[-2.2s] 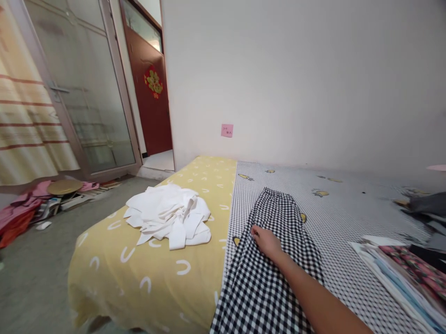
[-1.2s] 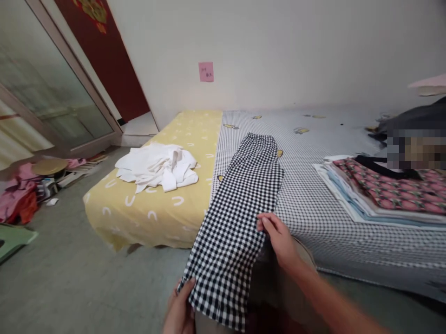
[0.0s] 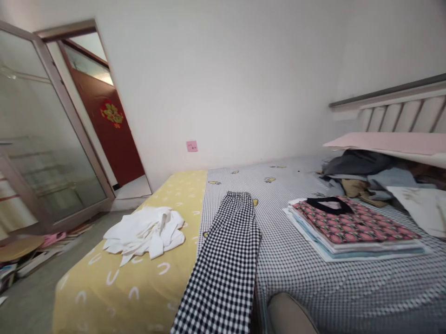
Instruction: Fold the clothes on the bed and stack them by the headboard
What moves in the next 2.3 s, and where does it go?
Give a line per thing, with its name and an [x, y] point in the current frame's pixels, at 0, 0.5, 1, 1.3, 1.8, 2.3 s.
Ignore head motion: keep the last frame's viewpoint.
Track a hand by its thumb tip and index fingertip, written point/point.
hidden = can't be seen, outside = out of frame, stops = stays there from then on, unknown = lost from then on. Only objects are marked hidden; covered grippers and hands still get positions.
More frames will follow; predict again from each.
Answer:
right hand: [241, 328]/[227, 305] [240, 231]/[237, 225] [257, 217]/[258, 214] [226, 208]/[227, 205] [222, 204]/[226, 201] [229, 214]/[226, 209]

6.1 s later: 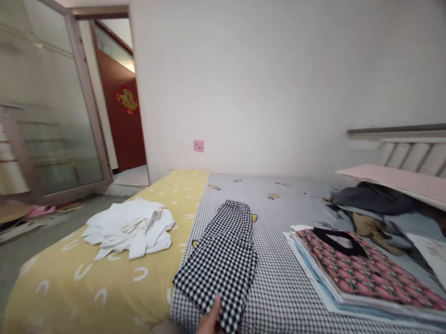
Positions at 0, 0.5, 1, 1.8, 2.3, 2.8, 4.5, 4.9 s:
black and white checkered pants: hidden hidden [186, 293] [235, 276] [240, 275] [239, 278] [202, 267] [203, 269]

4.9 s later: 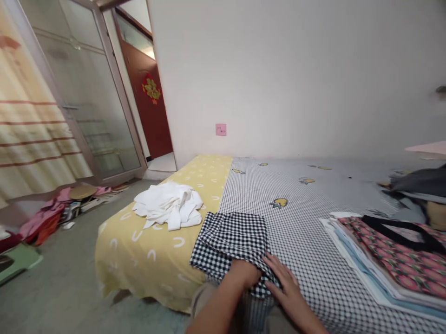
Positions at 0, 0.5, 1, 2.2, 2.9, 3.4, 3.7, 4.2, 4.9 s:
black and white checkered pants: [233, 243] [236, 249] [238, 246] [242, 248] [240, 251] [240, 251] [240, 251] [240, 251] [239, 244]
right hand: [267, 281]/[262, 261] [272, 276]/[263, 259] [250, 296]/[236, 279] [259, 269]/[255, 268] [247, 241]/[247, 229] [247, 249]/[247, 235] [247, 247]/[247, 234] [273, 263]/[269, 248] [272, 259]/[283, 267]

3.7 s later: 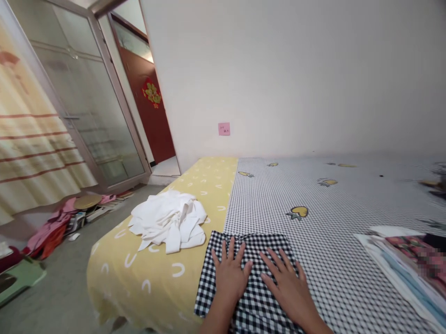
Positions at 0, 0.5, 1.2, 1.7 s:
black and white checkered pants: [251, 280] [251, 280] [252, 279] [259, 285]
left hand: [250, 263]/[244, 244] [221, 293]/[220, 267] [218, 310]/[239, 285] [214, 303]/[237, 284]
right hand: [262, 274]/[260, 255] [298, 301]/[291, 276] [300, 302]/[316, 314] [322, 310]/[313, 312]

